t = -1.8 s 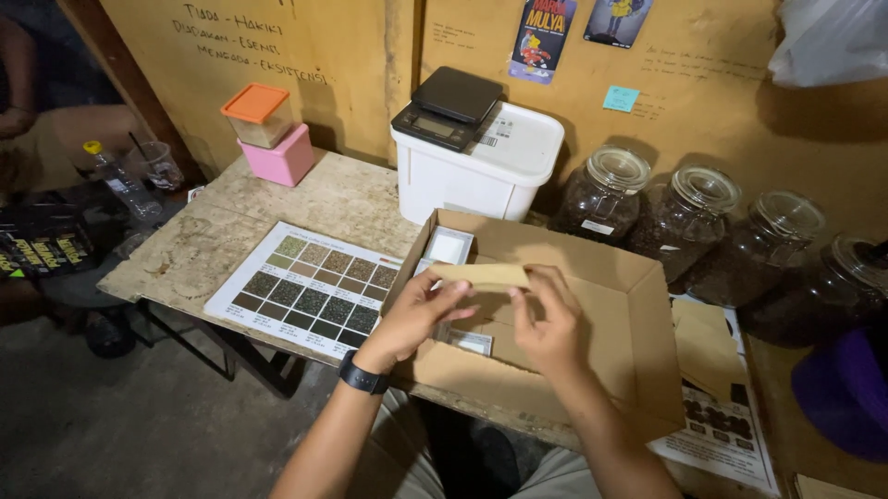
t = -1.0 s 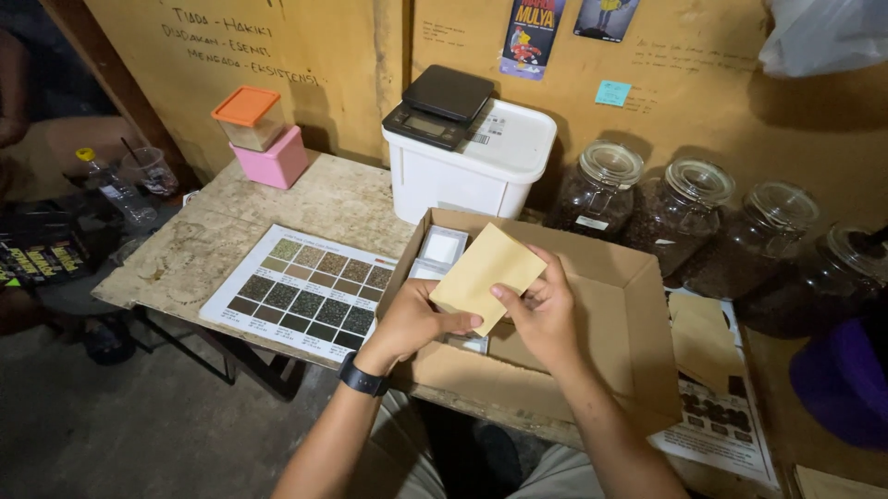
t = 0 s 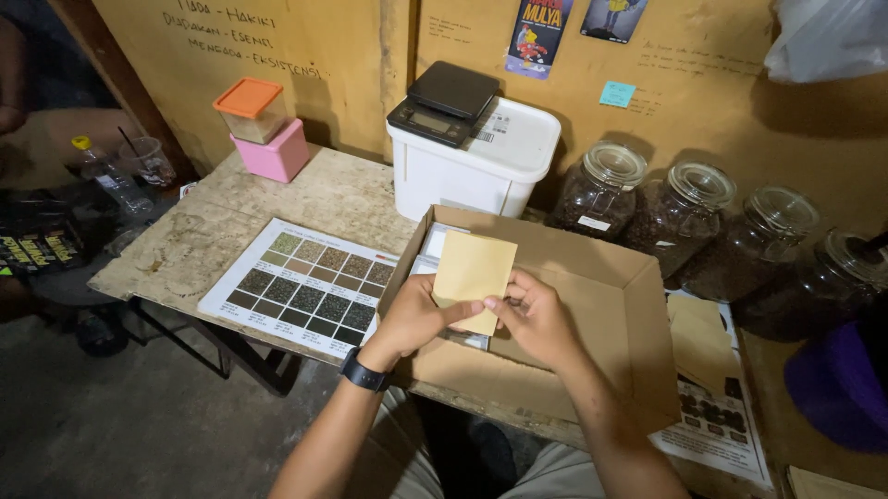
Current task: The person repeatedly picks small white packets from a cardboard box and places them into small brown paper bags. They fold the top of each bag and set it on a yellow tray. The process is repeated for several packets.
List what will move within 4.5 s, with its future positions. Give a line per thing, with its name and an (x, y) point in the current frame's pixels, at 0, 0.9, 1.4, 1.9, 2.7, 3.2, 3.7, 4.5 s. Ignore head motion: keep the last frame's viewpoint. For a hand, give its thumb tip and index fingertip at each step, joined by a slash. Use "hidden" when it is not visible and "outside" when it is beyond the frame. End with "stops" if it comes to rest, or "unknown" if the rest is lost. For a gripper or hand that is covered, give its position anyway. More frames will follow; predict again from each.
small brown paper bag: (473, 281) (467, 304) (479, 321) (495, 297) (487, 265) (483, 306) (474, 320) (476, 309)
left hand: (487, 305)/(476, 294) (463, 269)/(465, 298) (473, 279)/(473, 300) (482, 299)/(481, 296) (482, 291)/(482, 287) (488, 289)/(483, 296) (464, 268)/(473, 293) (472, 285)/(468, 306)
right hand: (491, 299)/(490, 276) (491, 292)/(483, 305) (496, 285)/(497, 319) (512, 269)/(505, 283) (496, 282)/(494, 295) (500, 280)/(498, 307) (496, 288)/(504, 326) (485, 292)/(490, 320)

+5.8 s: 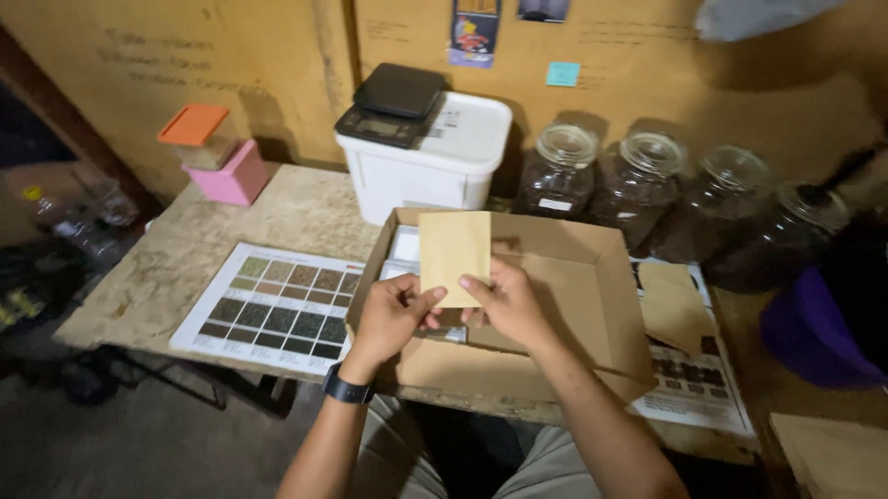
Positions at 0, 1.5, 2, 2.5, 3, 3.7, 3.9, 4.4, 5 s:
small brown paper bag: (455, 258) outside outside outside outside hidden hidden hidden hidden
small brown paper bag: (676, 308) (676, 308) (676, 308) (676, 308) (680, 312) (696, 327) (693, 322) (652, 284) (470, 298)
right hand: (463, 276)/(465, 267) outside outside outside (655, 347)/(670, 311) (733, 350)/(733, 333) (735, 353)/(733, 332) (709, 300)/(697, 297) (525, 287)/(504, 280)

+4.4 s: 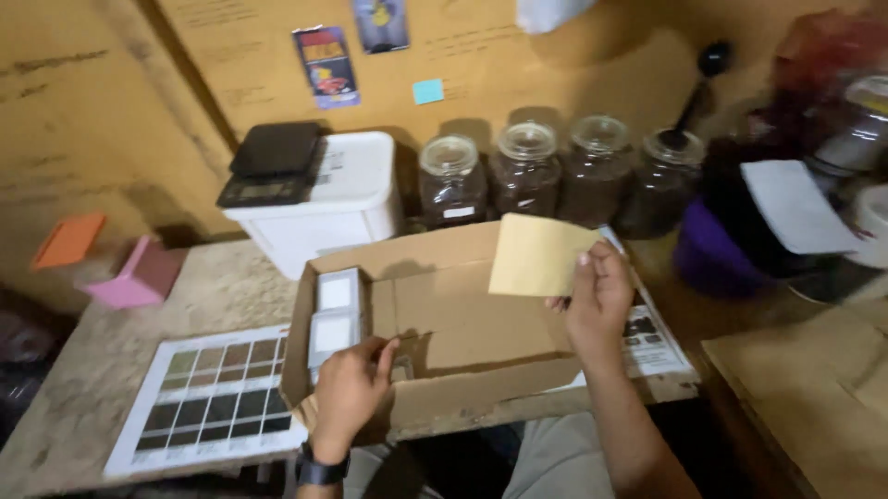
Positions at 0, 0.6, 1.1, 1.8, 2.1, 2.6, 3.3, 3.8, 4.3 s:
small brown paper bag: (541, 256) (380, 321) (343, 327) (336, 339) (321, 346) (315, 356) (333, 368) (293, 397) (297, 429)
left hand: (395, 345)/(390, 351) (353, 344)/(357, 338) (364, 344)/(364, 344) (357, 355)/(358, 355) (349, 365)/(352, 372) (354, 372)/(359, 381) (330, 362)/(315, 318) (294, 385)/(259, 337) (342, 445)/(307, 376)
right hand: (584, 257)/(577, 257) (426, 295)/(408, 295) (382, 347)/(372, 336) (376, 364)/(371, 350) (375, 361)/(370, 356) (363, 382)/(373, 364) (369, 395)/(364, 384) (352, 432)/(328, 422) (390, 375)/(391, 355)

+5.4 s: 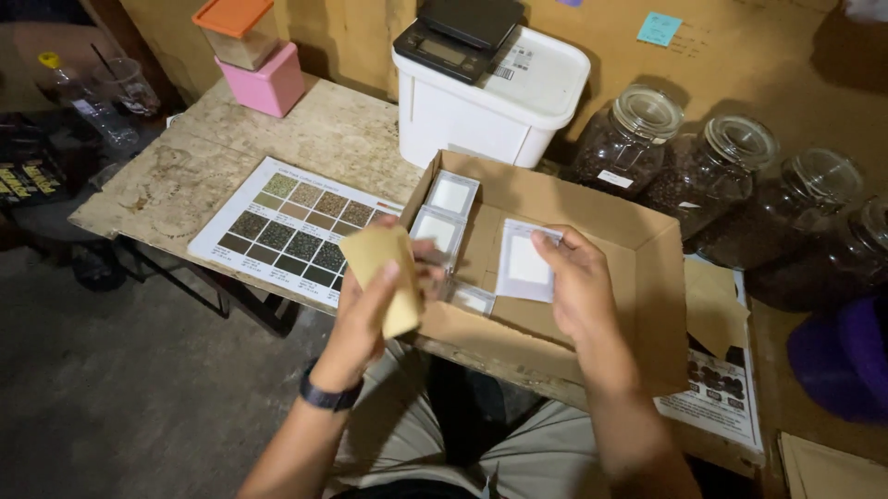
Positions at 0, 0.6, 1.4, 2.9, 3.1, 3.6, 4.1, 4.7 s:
small brown paper bag: (383, 274) (436, 240) (456, 244) (477, 233) (456, 233) (458, 237) (463, 242) (467, 250)
small white packet: (527, 261) (503, 298) (506, 296) (514, 268) (497, 275) (494, 273) (489, 278) hidden
left hand: (394, 261)/(395, 218) (438, 223)/(417, 196) (472, 238)/(436, 189) (468, 232)/(437, 183) (449, 220)/(436, 188) (446, 217)/(455, 196) (451, 219)/(467, 202) (464, 227)/(477, 209)
right hand: (532, 237)/(534, 230) (503, 266)/(506, 264) (508, 266)/(512, 260) (517, 267)/(516, 269) (498, 282)/(499, 268) (514, 287)/(505, 278) (484, 293)/(495, 276) (480, 292)/(493, 285)

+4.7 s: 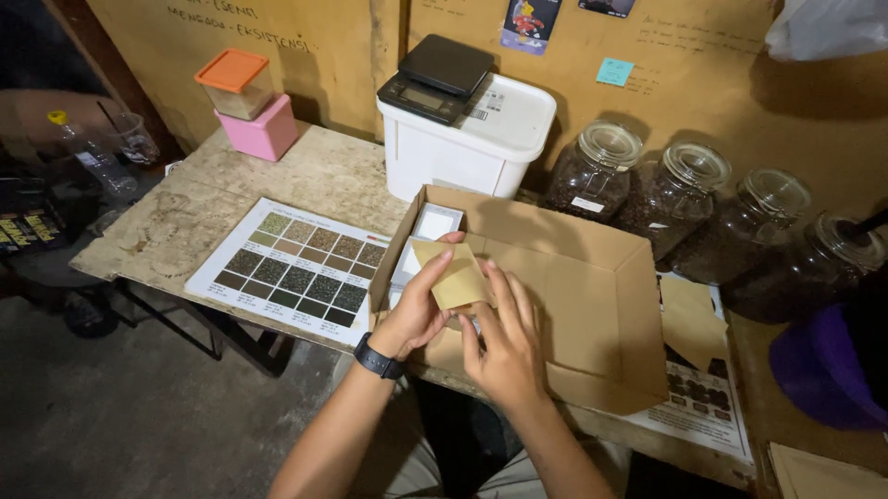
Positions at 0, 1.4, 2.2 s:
small brown paper bag: (451, 273) (507, 294) (499, 333)
left hand: (448, 253)/(461, 236) (515, 326)/(513, 289) (518, 310)/(508, 310)
right hand: (464, 310)/(476, 304) (534, 292)/(548, 267) (514, 302)/(510, 318)

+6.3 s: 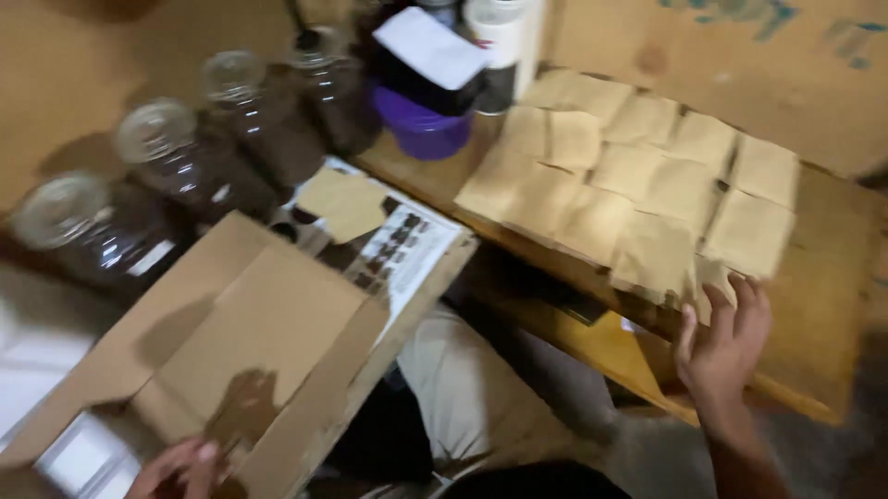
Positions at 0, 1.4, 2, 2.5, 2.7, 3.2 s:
small brown paper bag: (347, 204) (339, 206) (358, 204) (194, 403) (181, 432) (91, 480)
left hand: (210, 445)/(207, 441) (219, 449)/(222, 446) (218, 461)/(223, 452) (144, 475)/(177, 456) (145, 483)/(150, 482) outside
right hand: (693, 306)/(706, 288) (371, 231)/(360, 228) (392, 207)/(392, 194) (247, 354)/(233, 344) (206, 371)/(205, 375) (169, 444)/(139, 440)

